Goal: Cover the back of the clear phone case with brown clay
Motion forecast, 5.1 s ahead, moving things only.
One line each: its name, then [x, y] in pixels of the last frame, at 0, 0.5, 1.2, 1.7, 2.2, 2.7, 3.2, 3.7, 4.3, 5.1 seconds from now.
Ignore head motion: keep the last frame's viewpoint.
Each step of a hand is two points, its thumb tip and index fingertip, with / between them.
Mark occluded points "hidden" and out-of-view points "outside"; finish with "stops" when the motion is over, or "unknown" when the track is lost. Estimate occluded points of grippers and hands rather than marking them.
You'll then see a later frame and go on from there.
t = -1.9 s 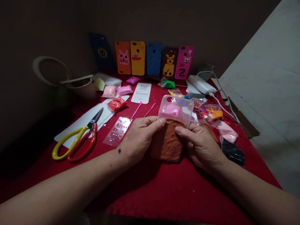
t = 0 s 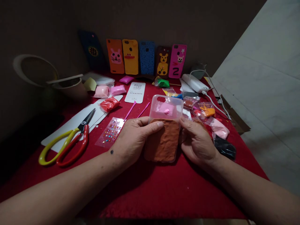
left hand: [167, 124]/[167, 125] [165, 122]/[165, 124] [163, 120]/[164, 122] [162, 121]/[163, 121] [165, 123]/[165, 122] [165, 123]/[162, 125] [170, 137]/[165, 120] [170, 134]/[169, 120] [169, 131]/[167, 117] [167, 129]/[162, 116]
right hand: [177, 117]/[171, 117] [172, 121]/[170, 125] [171, 123]/[170, 128] [172, 125]/[168, 125] [170, 127]/[167, 124] [168, 131]/[164, 128] [165, 133]/[163, 130] [167, 132]/[163, 127] [168, 129]/[166, 131] [167, 132]/[164, 136]

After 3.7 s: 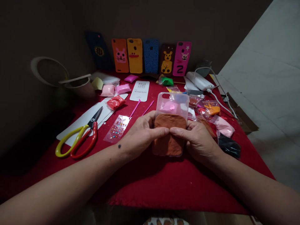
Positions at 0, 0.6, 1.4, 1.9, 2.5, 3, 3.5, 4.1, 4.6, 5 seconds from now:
clear phone case with brown clay: [171, 125] [167, 124] [164, 127] [163, 129] [166, 130] [167, 129] [167, 129] [169, 131] [171, 131] [168, 135]
left hand: [174, 131]/[173, 118] [173, 128]/[171, 115] [171, 126]/[166, 114] [171, 123]/[165, 113] [171, 122]/[166, 112] [173, 128]/[168, 114] [170, 125]/[164, 110] [168, 122]/[163, 112] [168, 120]/[163, 111] [175, 125]/[164, 117]
right hand: [171, 129]/[167, 124] [172, 126]/[170, 128] [171, 129]/[168, 133] [170, 132]/[167, 136] [173, 126]/[171, 129] [172, 127]/[168, 126] [170, 130]/[167, 127] [172, 127]/[172, 130] [174, 125]/[174, 128] [174, 125]/[175, 135]

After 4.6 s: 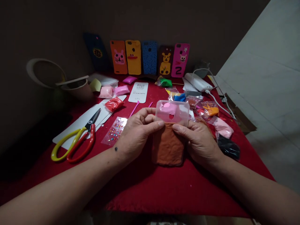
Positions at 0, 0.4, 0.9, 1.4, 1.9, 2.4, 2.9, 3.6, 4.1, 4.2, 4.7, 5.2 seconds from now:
clear phone case with brown clay: [170, 133] [167, 137] [166, 136] [164, 134] [167, 134] [173, 136] [172, 137] [171, 138] [169, 137] [169, 136] [165, 138] [164, 138]
left hand: [167, 121]/[162, 113] [174, 127]/[163, 119] [173, 127]/[162, 118] [169, 124]/[161, 113] [167, 123]/[163, 111] [168, 122]/[164, 113] [168, 126]/[162, 113] [172, 126]/[166, 119] [171, 128]/[167, 117] [170, 127]/[165, 116] [172, 127]/[165, 117] [170, 125]/[163, 115]
right hand: [172, 127]/[172, 130] [173, 127]/[174, 137] [172, 128]/[172, 132] [179, 120]/[169, 126] [173, 126]/[173, 128] [170, 130]/[170, 126] [170, 131]/[172, 130] [171, 127]/[173, 130] [171, 129]/[173, 131] [172, 127]/[172, 129] [172, 128]/[174, 132] [171, 129]/[175, 133]

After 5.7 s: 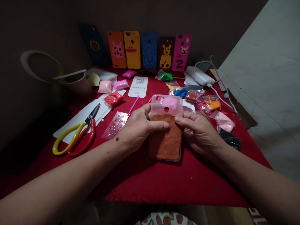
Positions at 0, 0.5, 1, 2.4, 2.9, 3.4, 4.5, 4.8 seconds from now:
clear phone case with brown clay: [166, 128] [168, 125] [169, 121] [167, 114] [169, 111] [169, 112] [167, 119] [166, 121]
right hand: [173, 119]/[174, 122] [173, 120]/[171, 119] [170, 126]/[164, 121] [171, 125]/[166, 123] [170, 128]/[166, 123] [171, 124]/[168, 124] [171, 122]/[171, 126] [173, 120]/[173, 128]

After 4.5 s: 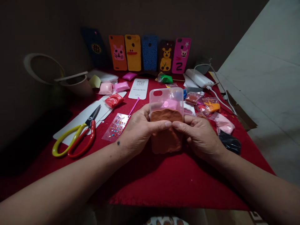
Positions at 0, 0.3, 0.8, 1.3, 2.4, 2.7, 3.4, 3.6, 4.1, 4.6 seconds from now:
clear phone case with brown clay: [167, 121] [166, 122] [166, 123] [165, 127] [167, 128] [167, 129] [167, 129] [164, 127] stops
left hand: [174, 124]/[165, 105] [173, 122]/[165, 105] [173, 122]/[165, 104] [173, 122]/[165, 104] [175, 123]/[166, 106] [173, 121]/[165, 106] [172, 120]/[165, 108] [169, 116]/[162, 108] [168, 115]/[163, 106] [167, 115]/[161, 107]
right hand: [171, 123]/[172, 128] [173, 122]/[174, 130] [173, 122]/[176, 132] [171, 125]/[173, 127] [175, 120]/[176, 126] [187, 108]/[178, 120] [181, 113]/[176, 122] [182, 114]/[180, 122] [179, 115]/[177, 121] [178, 117]/[178, 123]

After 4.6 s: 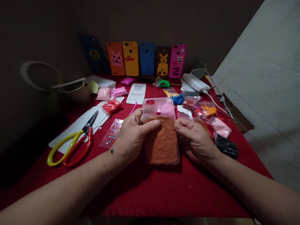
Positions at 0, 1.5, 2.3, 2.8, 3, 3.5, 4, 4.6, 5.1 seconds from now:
clear phone case with brown clay: [161, 131] [168, 139] [168, 139] [170, 141] [169, 142] [168, 140] [169, 141] [170, 141] [172, 140]
left hand: [164, 121]/[158, 113] [169, 124]/[161, 111] [168, 125]/[161, 113] [169, 127]/[162, 113] [169, 126]/[162, 113] [164, 119]/[159, 112] [166, 124]/[159, 113] [175, 134]/[165, 116] [168, 128]/[161, 112]
right hand: [175, 123]/[176, 130] [169, 129]/[172, 133] [172, 126]/[172, 129] [171, 129]/[175, 132] [171, 129]/[174, 133] [171, 129]/[173, 131] [169, 134]/[169, 134] [170, 133]/[172, 133] [172, 129]/[173, 126]

